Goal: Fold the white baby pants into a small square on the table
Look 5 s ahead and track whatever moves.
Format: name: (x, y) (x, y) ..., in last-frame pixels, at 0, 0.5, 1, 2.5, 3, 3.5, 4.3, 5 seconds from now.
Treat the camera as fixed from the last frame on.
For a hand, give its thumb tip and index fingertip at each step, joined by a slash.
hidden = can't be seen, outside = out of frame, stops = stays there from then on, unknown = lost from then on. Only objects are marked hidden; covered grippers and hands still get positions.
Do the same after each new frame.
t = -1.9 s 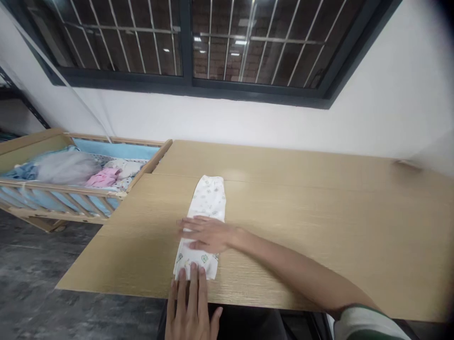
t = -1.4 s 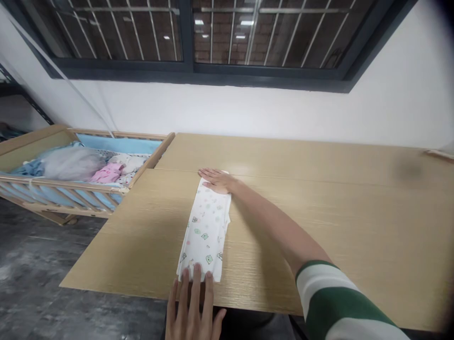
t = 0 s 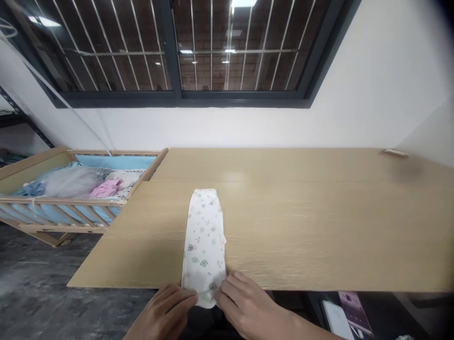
white patterned baby pants: (204, 244) (207, 215) (207, 208) (205, 209) (205, 207) (207, 198) (217, 188) (209, 195)
left hand: (183, 303)/(199, 300) (196, 195)/(198, 195) (199, 188)/(199, 189) (202, 233)/(203, 224) (192, 224)/(195, 226) (195, 195)/(197, 194) (212, 191)/(205, 180) (211, 197)/(201, 184)
right hand: (221, 305)/(209, 300) (220, 196)/(216, 197) (214, 189)/(211, 188) (208, 196)/(205, 189) (216, 224)/(212, 223) (219, 192)/(216, 197) (204, 200)/(201, 186) (216, 193)/(217, 182)

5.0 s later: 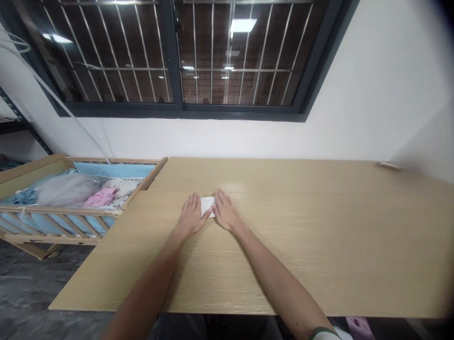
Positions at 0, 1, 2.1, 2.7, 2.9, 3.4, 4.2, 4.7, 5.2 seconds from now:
white patterned baby pants: (207, 206) (214, 207) (210, 212) (214, 210) (213, 212) (189, 286) outside outside (210, 296)
right hand: (213, 204)/(215, 192) (213, 194)/(216, 184) (211, 211)/(203, 202) (223, 198)/(223, 190) (219, 203)/(218, 199) (200, 261)/(206, 259) (230, 330)/(226, 330) outside/(230, 334) (300, 274)/(281, 260)

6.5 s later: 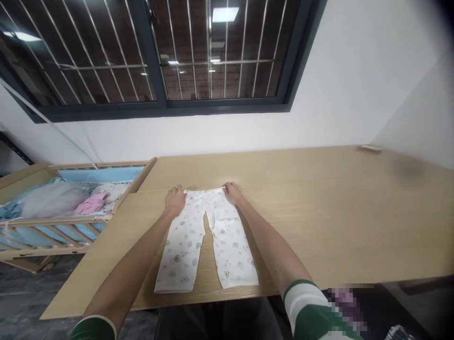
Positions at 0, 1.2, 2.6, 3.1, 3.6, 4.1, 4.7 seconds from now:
white patterned baby pants: (206, 231) (197, 231) (184, 238) (184, 238) (184, 238) (184, 238) (192, 255)
left hand: (186, 192)/(184, 189) (221, 264)/(218, 284) (186, 293)/(180, 271) (193, 299)/(189, 274) (193, 299)/(190, 273) (179, 296)/(180, 276) (170, 320)/(195, 313)
right hand: (224, 187)/(223, 187) (223, 183)/(224, 179) (159, 217)/(158, 208) (168, 246)/(162, 230) (182, 196)/(183, 187) (183, 223)/(181, 222) (210, 314)/(198, 309)

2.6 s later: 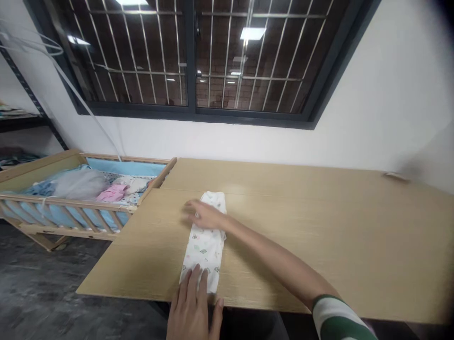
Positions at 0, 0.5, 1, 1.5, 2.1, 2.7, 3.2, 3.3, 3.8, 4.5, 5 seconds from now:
white patterned baby pants: (205, 241) (205, 241) (205, 241) (205, 241) (220, 258) (229, 245) (222, 230) (228, 233) stops
left hand: (210, 295)/(205, 272) (212, 304)/(212, 277) (213, 304)/(213, 276) (202, 297)/(204, 277) (197, 319)/(222, 317) (214, 229)/(218, 229) (212, 208)/(211, 206) (218, 218)/(212, 210) (235, 269)/(223, 248) (233, 267)/(224, 245) (206, 249)/(211, 249)
right hand: (187, 216)/(185, 206) (193, 245)/(186, 229) (204, 199)/(203, 190) (209, 225)/(205, 224) (238, 321)/(225, 313) (237, 228)/(233, 229) (225, 206)/(224, 202) (223, 205)/(223, 197) (205, 247)/(195, 236) (210, 206)/(208, 195) (227, 256)/(224, 242)

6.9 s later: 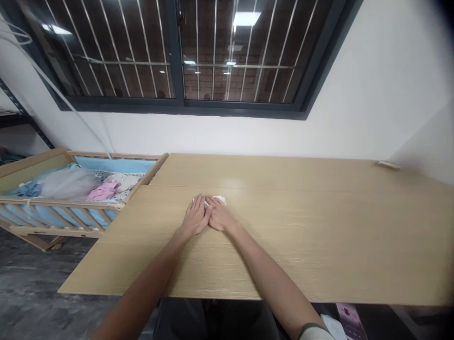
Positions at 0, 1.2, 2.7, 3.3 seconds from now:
white patterned baby pants: (213, 202) (214, 202) (217, 208) (220, 210)
left hand: (210, 207)/(205, 196) (206, 202)/(208, 201) (226, 232)/(227, 218) (212, 210)/(205, 210)
right hand: (205, 212)/(201, 199) (222, 204)/(221, 190) (217, 203)/(212, 196) (230, 195)/(229, 189)

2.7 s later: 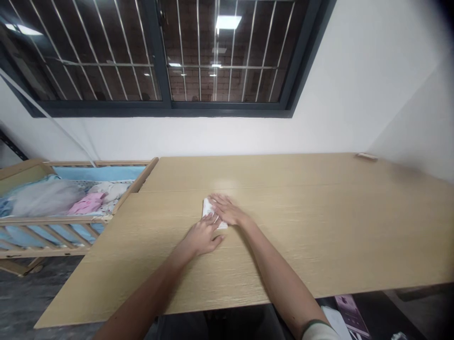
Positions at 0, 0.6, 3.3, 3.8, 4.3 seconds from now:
white patterned baby pants: (212, 212) (215, 214) outside (201, 265) (210, 252)
left hand: (223, 236)/(222, 221) (207, 214)/(200, 215) unknown
right hand: (211, 207)/(206, 199) (224, 197)/(222, 190) outside/(180, 326) (246, 210)/(238, 204) (234, 203)/(231, 201)

